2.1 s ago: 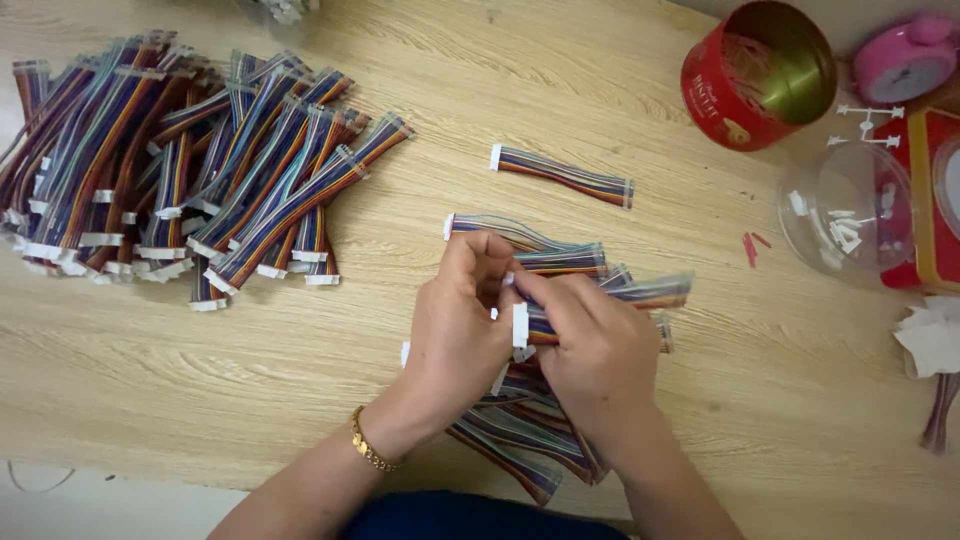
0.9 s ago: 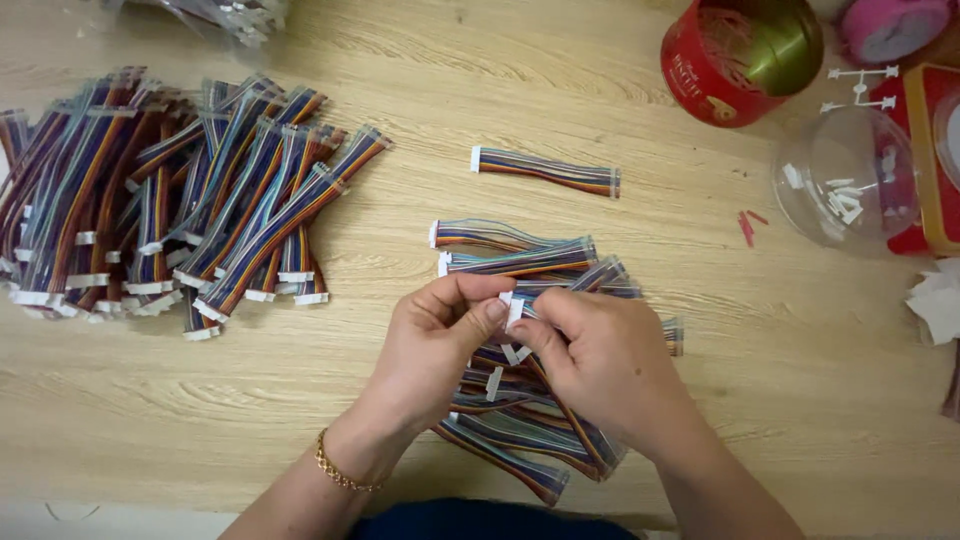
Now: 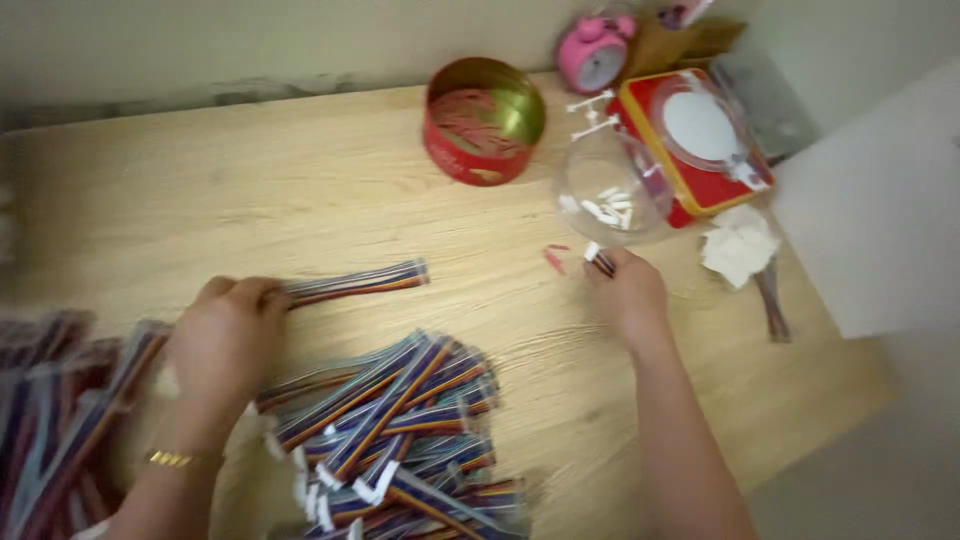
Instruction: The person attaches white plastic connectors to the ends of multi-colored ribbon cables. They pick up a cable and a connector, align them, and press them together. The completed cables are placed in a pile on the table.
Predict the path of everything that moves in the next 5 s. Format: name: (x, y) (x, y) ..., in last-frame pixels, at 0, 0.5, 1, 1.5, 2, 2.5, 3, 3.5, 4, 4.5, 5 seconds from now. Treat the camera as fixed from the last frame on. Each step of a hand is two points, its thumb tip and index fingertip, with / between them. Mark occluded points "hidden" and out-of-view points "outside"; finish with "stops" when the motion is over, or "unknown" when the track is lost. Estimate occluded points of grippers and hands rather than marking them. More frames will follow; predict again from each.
rainbow ribbon cable with white connector: (345, 285) (308, 291) (351, 347) (393, 392) (411, 400) (409, 398) (440, 406) (438, 408) (427, 395) stops
rainbow ribbon cable with white connector: (615, 274) (607, 274) (606, 276) (444, 428) (430, 426) (430, 426) (426, 450) (423, 445) (423, 434) (440, 415) (437, 415)
left hand: (281, 295)/(273, 289) (252, 341)/(236, 332) (255, 390)/(255, 365) (298, 427)/(305, 389) (327, 433)/(312, 401) (326, 444)/(305, 407) (330, 446)/(302, 417) (337, 446)/(300, 431) (327, 436)/(287, 413) (328, 436)/(305, 403) (326, 439)/(313, 402)
right hand: (589, 267)/(599, 262) (557, 250)/(574, 250) (558, 261)/(555, 247) (380, 453)/(327, 440) (348, 466)/(322, 415) (367, 469)/(314, 422) (362, 482)/(318, 447) (358, 479)/(310, 436) (365, 473)/(314, 427) (381, 461)/(335, 414) (347, 470)/(335, 419)

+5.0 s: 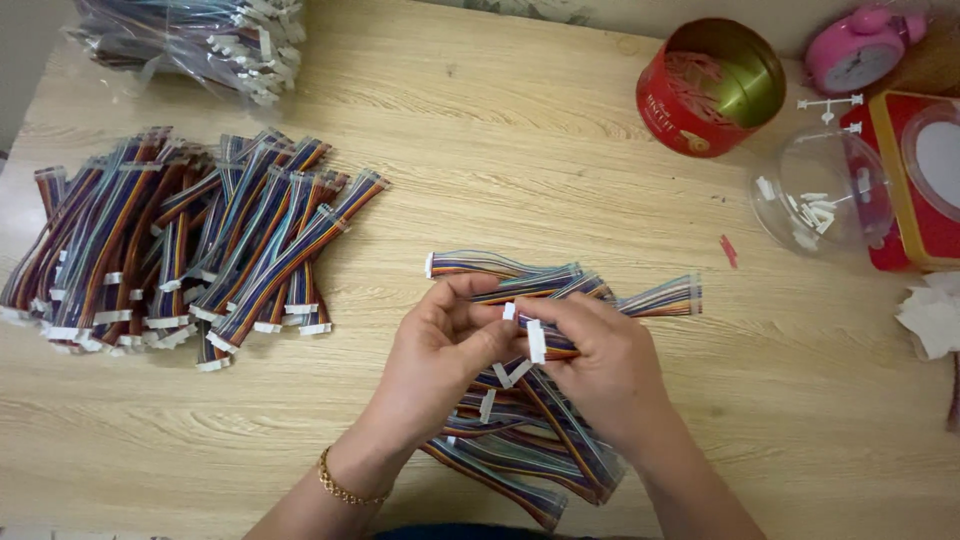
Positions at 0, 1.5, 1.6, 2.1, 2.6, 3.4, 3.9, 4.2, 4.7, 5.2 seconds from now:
rainbow ribbon cable with white connector: (607, 307) (607, 330) (602, 333) (558, 330) (560, 328) (534, 324) (562, 297) (579, 311) (588, 315) (590, 319)
rainbow ribbon cable with white connector: (590, 343) (570, 299) (572, 298) (564, 299) (555, 296) (555, 296) hidden hidden hidden hidden
left hand: (503, 318)/(496, 286) (499, 336)/(506, 323) (497, 332)/(505, 319) (479, 339)/(472, 300) (485, 334)/(490, 314) (454, 310)/(458, 301) (489, 301)/(498, 287) (493, 304)/(500, 280) (500, 313)/(493, 275) (497, 312)/(495, 280)
right hand: (516, 349)/(521, 302) (531, 334)/(560, 342) (529, 339)/(555, 348) (544, 323)/(551, 330) (541, 345)/(547, 341) (733, 253)/(745, 266) (723, 265)/(712, 255) (550, 337)/(554, 306) (511, 345)/(513, 287) (511, 340)/(518, 298)

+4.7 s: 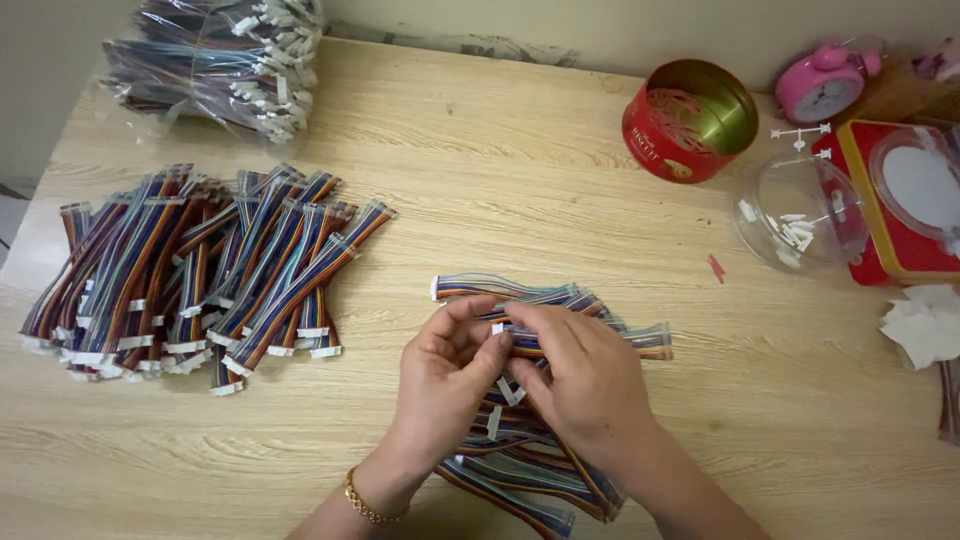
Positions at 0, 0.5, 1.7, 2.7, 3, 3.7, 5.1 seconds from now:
rainbow ribbon cable with white connector: (585, 339) (587, 343) (573, 419) (597, 345) (621, 360) (602, 350) (587, 350)
left hand: (503, 339)/(496, 303) (500, 338)/(497, 308) (508, 340)/(526, 343) (495, 327)/(506, 310) (511, 339)/(519, 336) (503, 344)/(513, 326) (506, 337)/(484, 287)
right hand: (514, 368)/(515, 314) (514, 363)/(520, 323) (522, 362)/(512, 319) (530, 359)/(532, 314) (533, 378)/(520, 337) (524, 363)/(518, 327) (524, 359)/(508, 322)

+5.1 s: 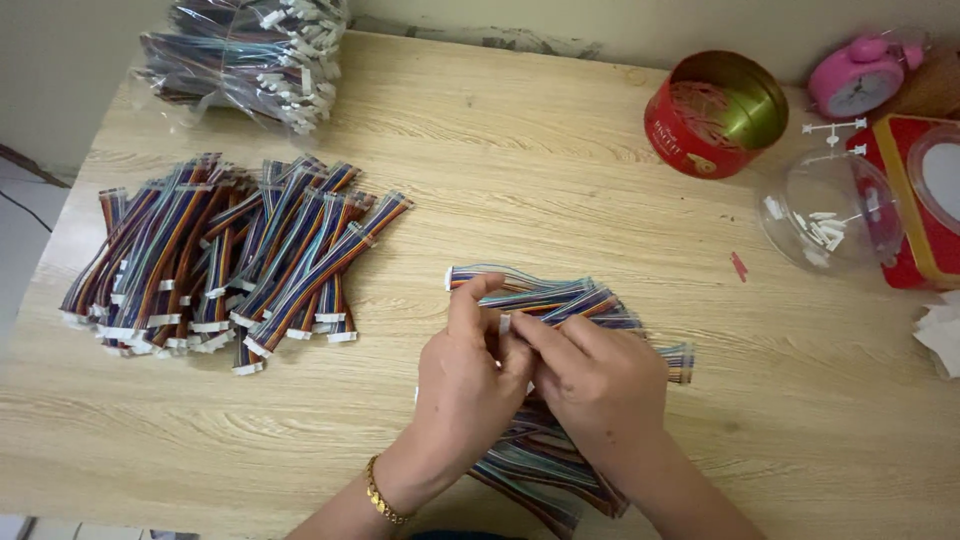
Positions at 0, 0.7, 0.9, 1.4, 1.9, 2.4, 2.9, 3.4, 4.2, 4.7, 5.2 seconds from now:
left hand: (518, 331)/(497, 280) (522, 333)/(509, 298) (511, 325)/(508, 291) (517, 328)/(517, 291) (520, 339)/(525, 318) (526, 347)/(530, 311) (525, 350)/(537, 323) (530, 338)/(541, 315) (531, 343)/(545, 317) (521, 332)/(526, 304) (514, 335)/(533, 315)
right hand: (535, 353)/(520, 315) (536, 358)/(527, 316) (529, 360)/(530, 315) (529, 358)/(531, 319) (538, 343)/(532, 332) (537, 339)/(539, 337) (536, 346)/(547, 347) (542, 335)/(542, 332) (536, 338)/(546, 339) (530, 358)/(532, 321) (528, 360)/(533, 327)

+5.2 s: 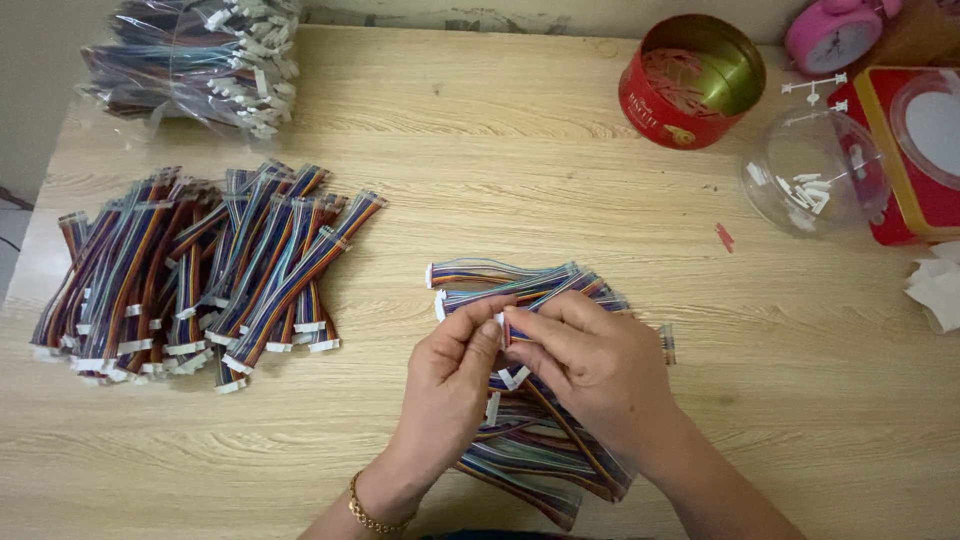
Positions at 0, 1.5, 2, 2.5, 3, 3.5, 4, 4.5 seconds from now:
rainbow ribbon cable with white connector: (585, 334) (375, 287) (406, 297) (470, 300) (574, 332) (575, 339) stops
rainbow ribbon cable with white connector: hidden (521, 331) (519, 330) (572, 378) (556, 340) (560, 344) (562, 349) (563, 354)
small red plastic strip: (507, 330) hidden hidden hidden hidden hidden (483, 353) (484, 360)
left hand: (495, 325)/(514, 303) (260, 323)/(267, 298) (293, 323)/(302, 298) (374, 309)/(381, 288) (467, 326)/(475, 307) (474, 342)/(487, 322) (474, 347)/(487, 335) (478, 360)/(491, 349)
right hand: (509, 351)/(511, 317) (460, 304)/(471, 299) (470, 342)/(495, 323) (530, 382)/(528, 381) (491, 337)/(509, 334) (492, 347)/(509, 339) (499, 353)/(516, 347) (497, 363)/(525, 363)

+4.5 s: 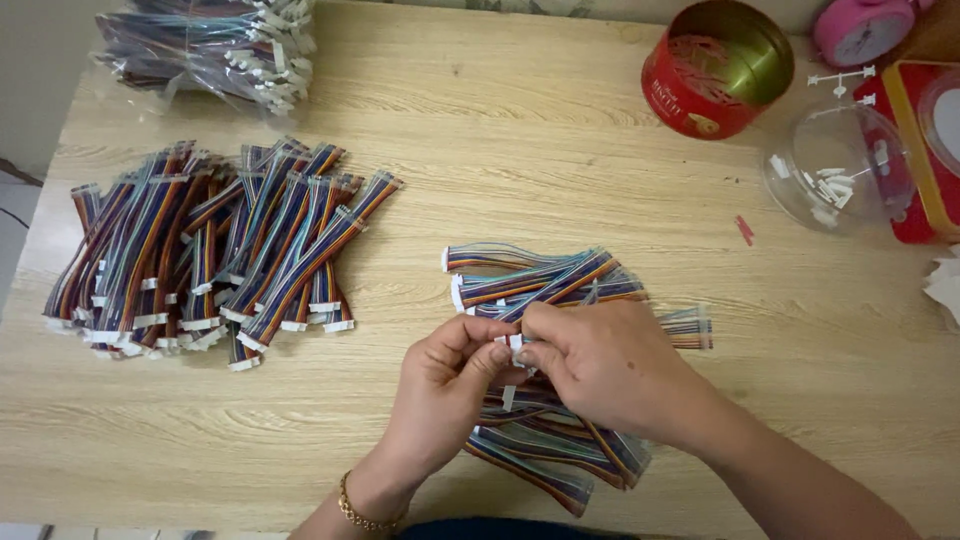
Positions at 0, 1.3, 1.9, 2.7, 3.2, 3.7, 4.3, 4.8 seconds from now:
rainbow ribbon cable with white connector: (603, 334) (596, 336) (566, 327) (541, 323) (543, 374) (562, 383) (599, 447) (599, 447)
rainbow ribbon cable with white connector: (593, 342) (590, 328) (622, 332) (571, 341) (547, 345) (567, 356) (583, 381) (616, 384)
small red plastic strip: (509, 347) hidden (492, 322) hidden hidden hidden hidden hidden
left hand: (502, 346)/(516, 336) (497, 335)/(511, 323) (475, 313)/(495, 305) (450, 298)/(456, 288) (478, 400)/(461, 352) (476, 349)/(467, 348) (566, 497)/(542, 413) (523, 467)/(478, 391)
right hand: (524, 349)/(552, 351) (522, 340)/(543, 336) (566, 328)/(567, 318) (573, 353)/(602, 348) (568, 393)/(573, 338) (589, 382)/(604, 373) (596, 426)/(613, 384) (622, 423)/(625, 401)

